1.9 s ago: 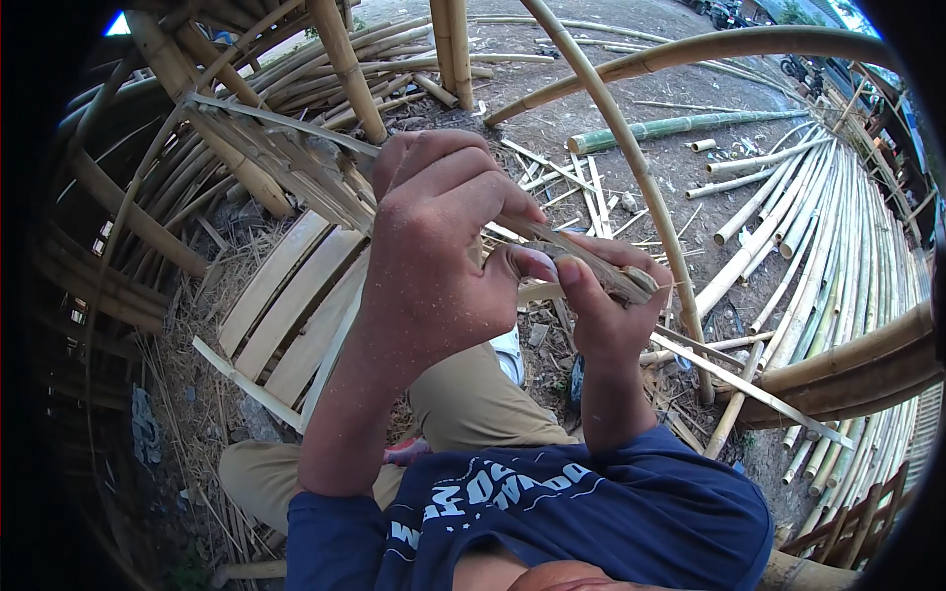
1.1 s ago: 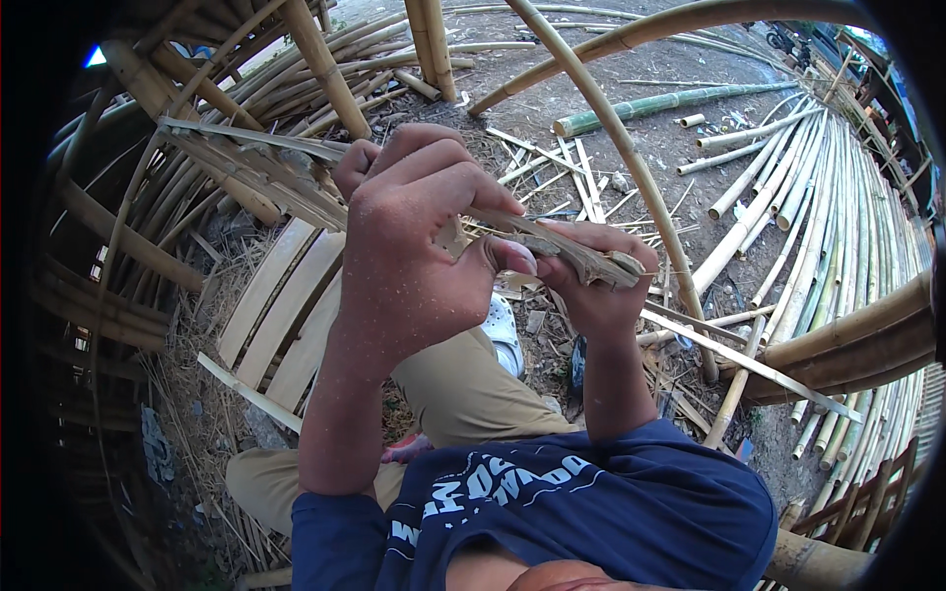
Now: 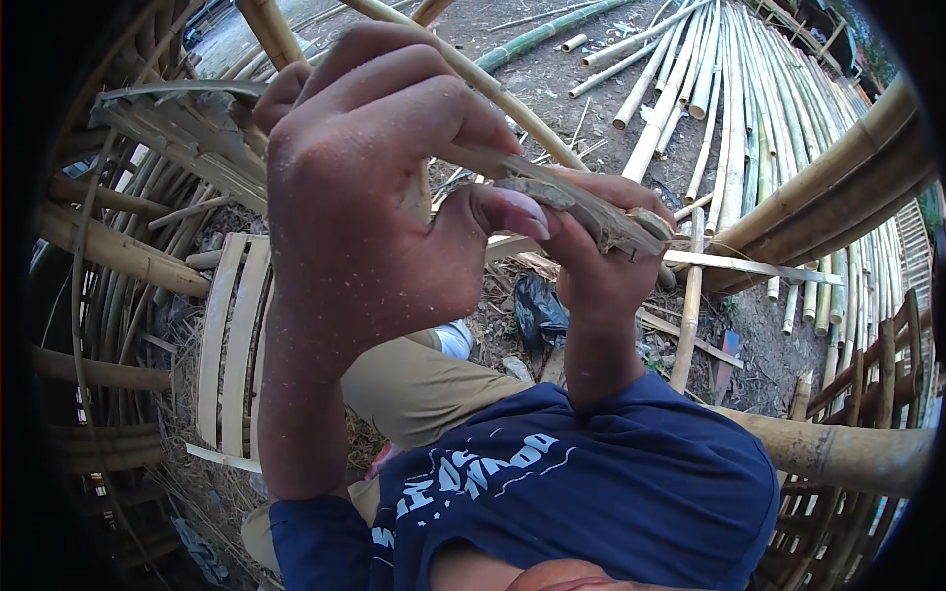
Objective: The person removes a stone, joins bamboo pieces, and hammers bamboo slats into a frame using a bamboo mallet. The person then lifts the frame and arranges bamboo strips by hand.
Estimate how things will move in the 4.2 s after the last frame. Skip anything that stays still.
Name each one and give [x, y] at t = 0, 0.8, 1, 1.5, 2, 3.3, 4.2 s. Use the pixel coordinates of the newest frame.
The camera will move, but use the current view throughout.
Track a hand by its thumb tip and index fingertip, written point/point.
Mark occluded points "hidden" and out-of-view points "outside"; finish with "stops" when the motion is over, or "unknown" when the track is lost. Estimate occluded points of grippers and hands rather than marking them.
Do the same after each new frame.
slatted bamboo frame: [244, 148] [637, 93] [663, 126] [731, 161] [745, 193] [732, 210] [705, 205]
left hand: [532, 210]/[479, 139] [737, 191]/[753, 161] [660, 189]/[683, 138] [459, 269]/[463, 244] [458, 278]/[465, 257] [465, 315]/[471, 297] [467, 318]/[470, 302]
right hand: [537, 222]/[566, 174] [746, 205]/[764, 200] [725, 180]/[738, 178] [817, 170]/[821, 182] [826, 182]/[817, 214] [808, 182]/[805, 201] [779, 143]/[765, 135]

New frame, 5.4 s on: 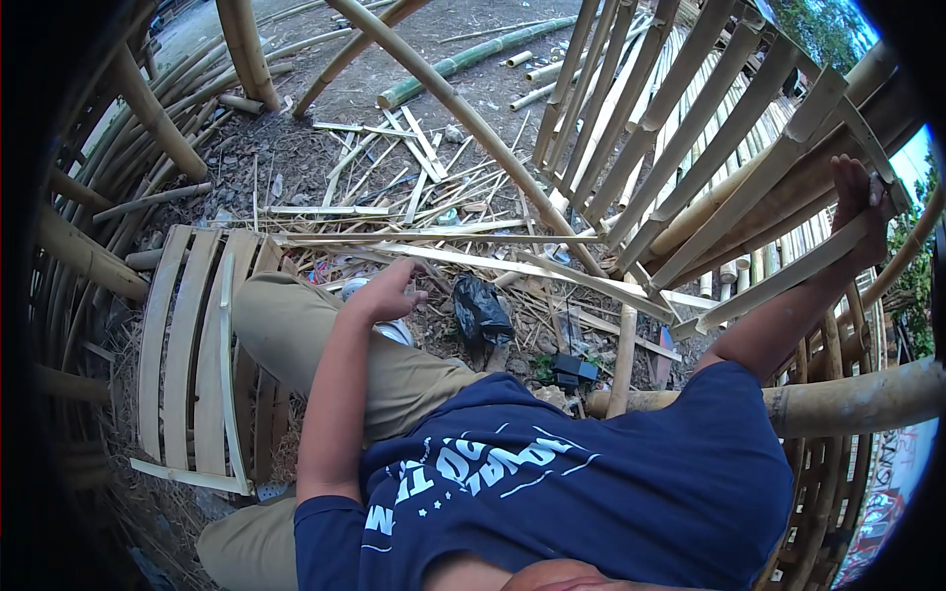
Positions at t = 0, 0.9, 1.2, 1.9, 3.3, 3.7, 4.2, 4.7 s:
slatted bamboo frame: [687, 148] [464, 106] [484, 71] outside [84, 244] [101, 276] [176, 293] [204, 305]
left hand: [424, 296]/[422, 271] [408, 306]/[400, 286] [439, 240]/[436, 263] [425, 156]/[430, 160] [145, 293]/[156, 343] [145, 354]/[164, 370] [163, 361]/[145, 416] [187, 367]/[150, 407]
right hand: [878, 204]/[872, 198] outside/[539, 2] outside unknown

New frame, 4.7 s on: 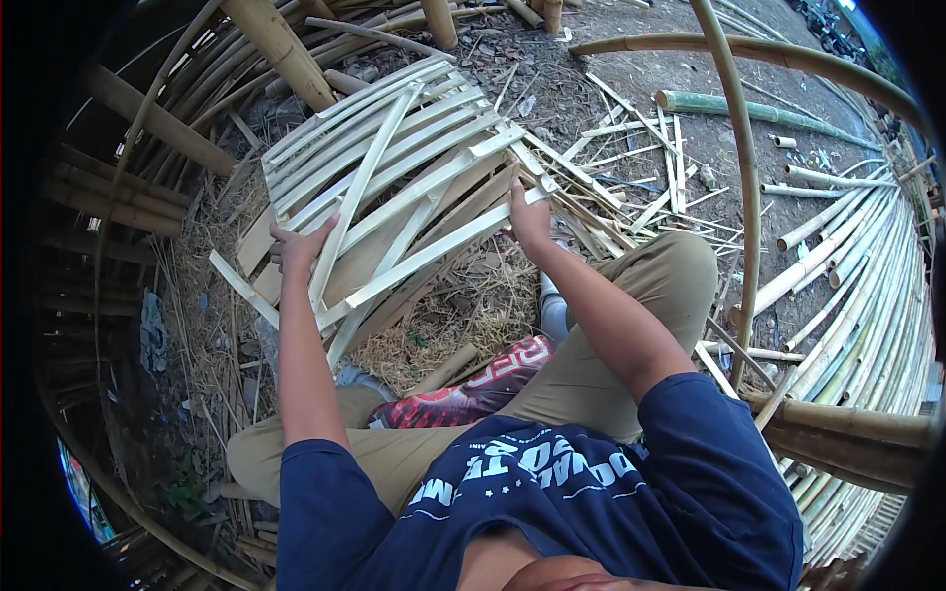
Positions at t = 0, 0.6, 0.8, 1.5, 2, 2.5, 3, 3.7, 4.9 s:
slatted bamboo frame: [396, 174] [391, 179] [377, 200] [379, 180] [373, 178] [373, 178] [377, 168] [408, 156] [409, 140]
short bamboo mallet: [440, 372] [440, 372] [440, 372] [433, 384] [451, 323] [548, 139] [516, 144] [547, 161] [554, 120]
L-shaped pair of joined bamboo strips: [387, 263] [387, 263] [387, 263] [387, 263] [387, 263] [387, 263] [387, 263] [387, 263] [363, 305]
left hand: [340, 219]/[270, 226] [395, 234]/[351, 210] [391, 234]/[354, 215] [399, 239]/[364, 217] [419, 282]/[419, 255] [359, 232]/[332, 219] [287, 251]/[289, 259] [297, 200]/[295, 222] [283, 350]/[281, 355]
right hand: [516, 180]/[511, 202] [522, 281]/[551, 273] [479, 325]/[491, 316] [454, 374]/[443, 371] [498, 323]/[489, 311] [564, 170]/[561, 157] [522, 172]/[524, 162] [543, 195]/[546, 184] [557, 129]/[562, 131]

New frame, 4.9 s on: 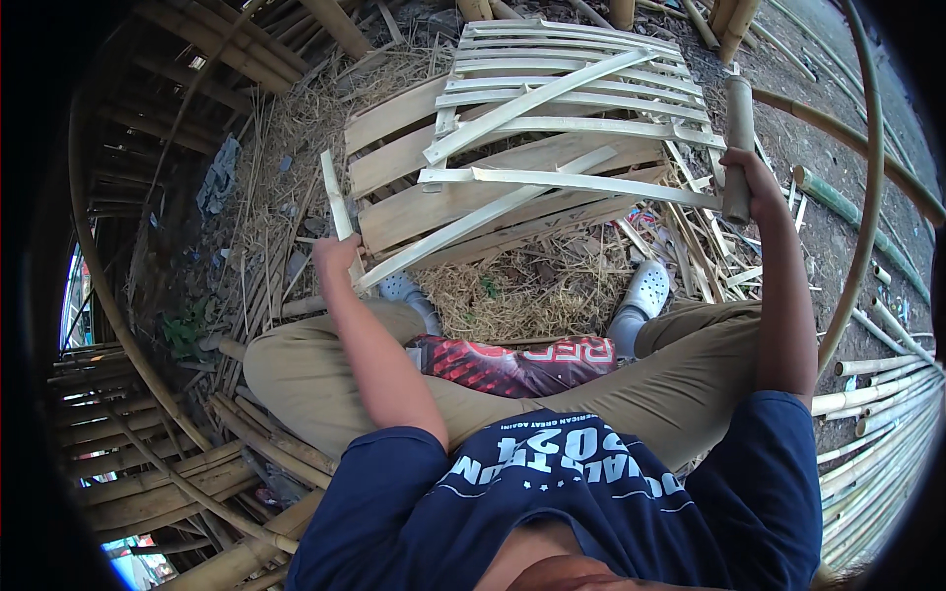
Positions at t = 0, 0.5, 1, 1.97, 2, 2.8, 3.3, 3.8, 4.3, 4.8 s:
short bamboo mallet: [739, 148] [737, 144] [734, 146] [721, 146] [719, 147] [713, 155] stops
L-shaped pair of joined bamboo strips: [458, 229] [354, 230] [259, 246] [461, 139] [454, 144] [451, 164] [450, 146] [425, 93] [219, 169] [246, 204]
left hand: [355, 237]/[350, 242] [234, 211]/[224, 204] [111, 212]/[95, 205] [418, 96]/[429, 88] [421, 105]/[431, 97] [414, 133]/[415, 143] [424, 107]/[430, 112] [412, 70]/[412, 73] [193, 150]/[193, 151] [231, 178]/[223, 176]
right hand: [722, 155]/[722, 160] [717, 151]/[718, 154] [716, 154]/[718, 157] [703, 159]/[706, 165] [702, 160]/[705, 165] [696, 172]/[700, 174] stops

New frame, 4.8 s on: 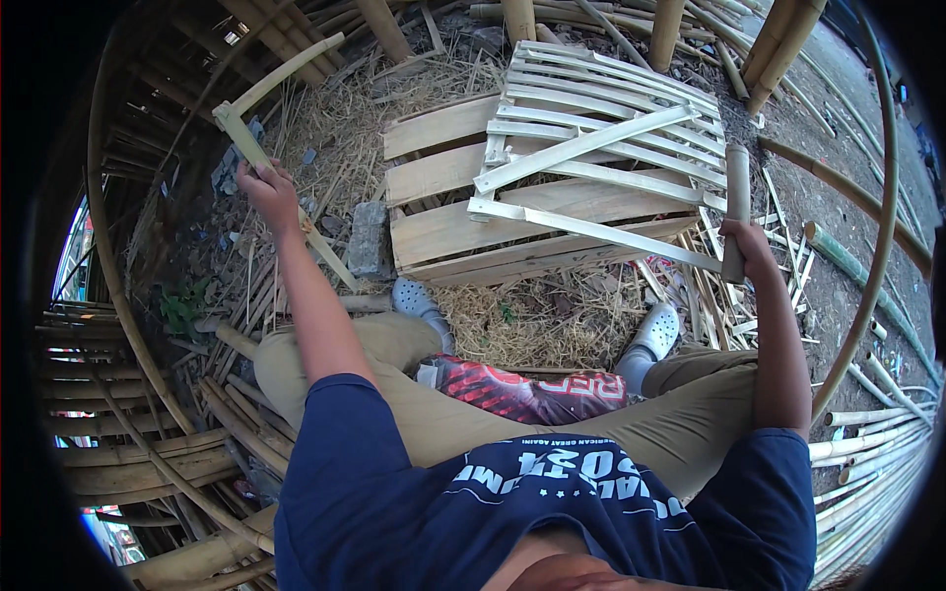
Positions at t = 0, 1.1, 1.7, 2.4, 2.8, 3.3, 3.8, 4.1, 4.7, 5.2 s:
slatted bamboo frame: [609, 133] [609, 133] [600, 135] [578, 132] [573, 135] [589, 138] [611, 149] [612, 150] [614, 154] [604, 140]
short bamboo mallet: [738, 211] [733, 213] [719, 210] [705, 185] [713, 186] [726, 204] [736, 209] [737, 205] [733, 206] [751, 213]
L-shaped pair of joined bamboo strips: [284, 195] [394, 206] stops
left hand: [263, 163]/[254, 159] [343, 193]/[341, 184] [523, 170]/[520, 149] [492, 176]/[488, 154] [567, 150]/[558, 116] [571, 149]/[570, 126] [597, 214]/[622, 192] [672, 251]/[693, 206] [657, 231]/[687, 212] [673, 218]/[692, 188]
right hand: [722, 228]/[724, 231] [713, 228]/[716, 228] [707, 231]/[710, 224] [695, 207]/[696, 200] [702, 207]/[701, 203] [714, 220]/[709, 219] [719, 216]/[715, 216] [721, 216]/[718, 217] [718, 220]/[713, 220] [740, 234]/[743, 226]

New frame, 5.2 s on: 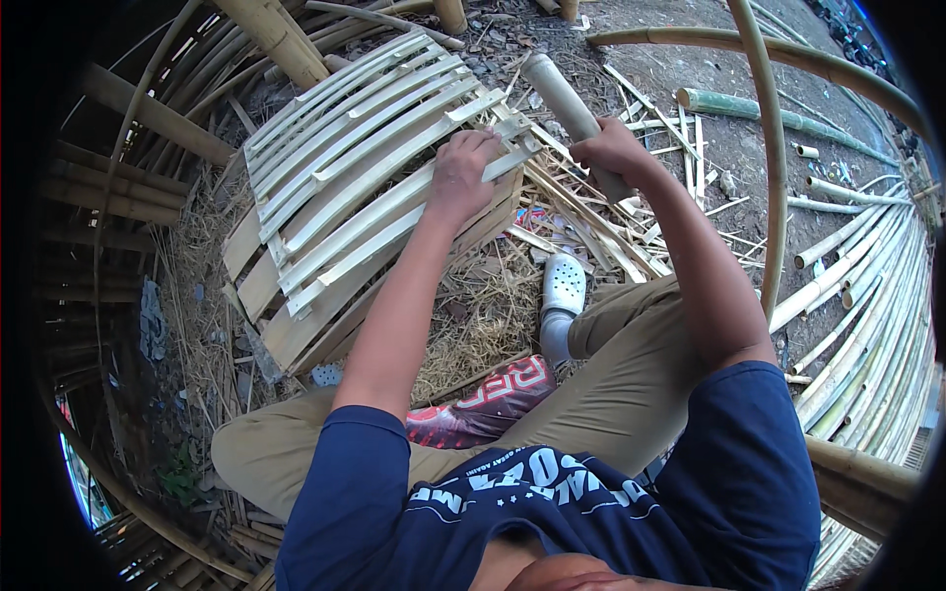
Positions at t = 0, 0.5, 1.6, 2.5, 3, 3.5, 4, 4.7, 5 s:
slatted bamboo frame: [378, 155] [372, 156] [369, 160] [367, 160] [372, 164] [368, 169] [365, 170] [370, 157] [370, 153]
short bamboo mallet: [578, 126] [574, 155] [564, 134] [567, 159] [572, 165] [571, 167] [590, 142] [596, 124] [572, 130]
left hand: [496, 181]/[497, 141] [504, 186]/[497, 144] [503, 186]/[497, 147] [506, 190]/[496, 150] [506, 187]/[498, 146] [505, 185]/[495, 147] [505, 190]/[496, 152] [491, 163]/[483, 129] [503, 188]/[488, 138]
right hand: [574, 156]/[579, 143] [585, 184]/[589, 168] [565, 172]/[577, 160] [580, 189]/[594, 176] [580, 179]/[595, 165] [577, 182]/[596, 169] [582, 179]/[594, 163] [594, 156]/[606, 145] [581, 172]/[590, 153]

